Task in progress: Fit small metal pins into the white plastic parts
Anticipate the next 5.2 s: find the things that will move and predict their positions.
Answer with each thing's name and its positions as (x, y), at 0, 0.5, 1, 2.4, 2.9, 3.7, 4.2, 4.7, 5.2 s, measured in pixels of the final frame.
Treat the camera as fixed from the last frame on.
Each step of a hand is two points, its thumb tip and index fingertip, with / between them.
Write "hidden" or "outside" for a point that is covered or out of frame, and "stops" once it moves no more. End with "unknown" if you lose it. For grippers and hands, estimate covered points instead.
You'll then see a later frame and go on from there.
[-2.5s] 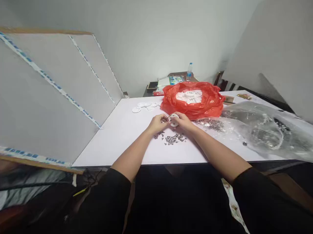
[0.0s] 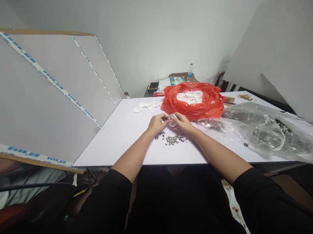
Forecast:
right hand: (170, 117)/(171, 119) (171, 116)/(171, 118) (170, 116)/(170, 118) (171, 117)/(171, 117) (173, 115)/(171, 115) (174, 117)/(171, 116) (175, 118)/(171, 117) (174, 118)/(171, 117) (170, 126)/(170, 112)

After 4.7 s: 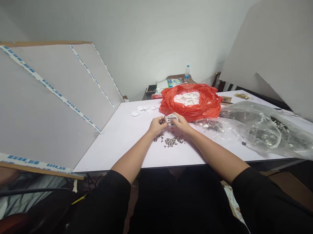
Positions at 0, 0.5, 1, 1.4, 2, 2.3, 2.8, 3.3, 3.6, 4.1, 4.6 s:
white round plastic part: (171, 120) (171, 120) (170, 127) (168, 129) (167, 129) (168, 129) (168, 129) (168, 131) (168, 131) (169, 130) (173, 121)
thin metal tool: (163, 120) (163, 120) (159, 126) (162, 132) (162, 132) (162, 132) (163, 132) (163, 131) (163, 131) (164, 131) (162, 125)
left hand: (170, 124)/(166, 123) (168, 124)/(166, 124) (156, 127)/(160, 126) (161, 136)/(166, 134) (160, 136)/(165, 136) (159, 136)/(165, 135) (159, 136)/(164, 136) (157, 136)/(161, 138) (158, 137)/(162, 137) (159, 136)/(164, 136) (163, 129)/(166, 124)
right hand: (172, 120)/(169, 119) (168, 128)/(168, 114) (170, 134)/(165, 122) (167, 136)/(163, 126) (167, 136)/(164, 128) (167, 135)/(166, 129) (168, 136)/(165, 129) (167, 136)/(167, 130) (167, 136)/(167, 130) (167, 136)/(167, 129) (166, 125)/(171, 119)

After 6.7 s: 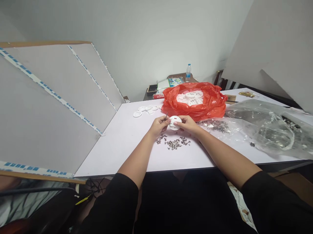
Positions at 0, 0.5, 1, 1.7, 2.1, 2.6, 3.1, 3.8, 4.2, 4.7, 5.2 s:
white round plastic part: (175, 123) (176, 123) (176, 121) (179, 109) hidden hidden hidden hidden hidden hidden hidden
white round plastic part: hidden hidden hidden hidden hidden hidden (170, 108) (161, 114) (155, 121) stops
white round plastic part: hidden hidden hidden hidden hidden hidden hidden hidden (155, 106) (158, 113) (158, 113)
thin metal tool: (165, 119) (165, 119) (166, 120) (156, 114) hidden hidden hidden hidden hidden hidden hidden
left hand: (172, 119)/(169, 122) (174, 124)/(169, 125) (174, 121)/(171, 122) (161, 112)/(160, 113) (151, 121)/(148, 117) (158, 113)/(157, 109) (171, 111)/(172, 106) (163, 115)/(160, 114) (155, 108)/(153, 105) (156, 114)/(155, 113) (142, 111)/(140, 109)
right hand: (173, 124)/(172, 123) (173, 126)/(173, 124) (174, 122)/(173, 121) (180, 113)/(182, 114) (194, 102)/(196, 97) (184, 112)/(187, 109) (201, 103)/(201, 102) (193, 106)/(194, 103) (185, 107)/(190, 104) stops

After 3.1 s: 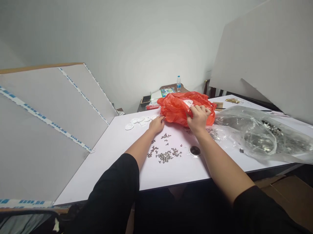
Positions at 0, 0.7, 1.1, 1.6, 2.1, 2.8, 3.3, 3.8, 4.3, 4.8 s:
white round plastic part: (162, 119) (154, 125) (148, 133) (148, 133) (148, 133) (148, 133) (148, 134) (160, 125) (168, 128) (168, 129)
white round plastic part: hidden hidden (147, 119) (149, 125) stops
white round plastic part: (134, 121) (134, 121) (134, 121) (134, 121) (135, 121) (136, 128) (135, 131) stops
thin metal tool: hidden hidden hidden hidden hidden hidden (148, 135) (152, 127) (158, 138) (166, 148)
left hand: (163, 122)/(164, 117) (156, 126)/(153, 126) (148, 120)/(146, 117) (149, 126)/(148, 125) (135, 124)/(133, 121) (134, 133)/(133, 132) (152, 137)/(150, 134) (156, 127)/(157, 126) (160, 139)/(164, 137) (172, 153)/(174, 151)
right hand: (189, 114)/(189, 112) (182, 117)/(183, 114) (174, 118)/(179, 115) (174, 119)/(180, 116) (175, 119)/(180, 117) (175, 120)/(180, 118) (176, 117)/(181, 111) (164, 129)/(162, 121) (168, 132)/(166, 129) (169, 131)/(166, 125)

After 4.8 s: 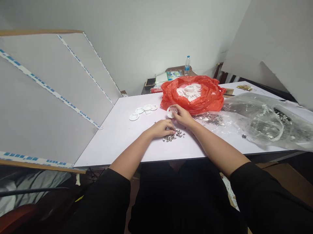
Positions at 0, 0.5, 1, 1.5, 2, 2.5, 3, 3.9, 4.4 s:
white round plastic part: (172, 112) (171, 112) (171, 112) (171, 115) (170, 116) (172, 115) (169, 115) (166, 116) (166, 116)
thin metal tool: (169, 129) (164, 123) (159, 117) (157, 114) (156, 112) (157, 111) (155, 110) (156, 114) (155, 115)
left hand: (175, 134)/(176, 132) (174, 132)/(174, 133) (165, 118)/(165, 118) (164, 116)/(164, 115) (162, 114)/(163, 113) (162, 113)/(162, 112) (162, 113)/(161, 112) (161, 115)/(161, 114) (162, 116)/(160, 112)
right hand: (173, 113)/(170, 108) (173, 113)/(170, 105) (171, 113)/(170, 107) (170, 115)/(171, 113) (169, 114)/(169, 110) (170, 114)/(169, 111) (170, 115)/(172, 110) (166, 118)/(165, 113) (165, 119)/(165, 114)

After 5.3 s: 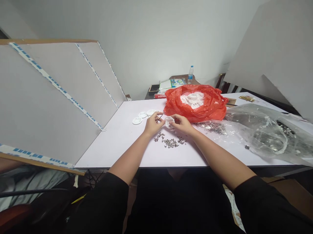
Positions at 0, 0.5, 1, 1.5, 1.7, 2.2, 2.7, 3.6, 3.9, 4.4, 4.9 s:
white round plastic part: (169, 122) (168, 121) (168, 122) (169, 122) (169, 121) (172, 125) (171, 130) stops
thin metal tool: (160, 118) (160, 118) (160, 120) (161, 120) (161, 120) (164, 122) (163, 128) (164, 129) stops
left hand: (165, 121)/(163, 114) (165, 121)/(163, 115) (165, 122)/(164, 116) (166, 121)/(166, 118) (167, 121)/(167, 117) (167, 125)/(168, 120) (163, 131)/(166, 129) (162, 131)/(166, 131) stops
right hand: (169, 124)/(168, 119) (170, 124)/(168, 120) (168, 124)/(167, 121) (169, 121)/(169, 120) (169, 120)/(168, 119) (167, 133)/(168, 122) (169, 136)/(167, 126) (169, 137)/(168, 128) stops

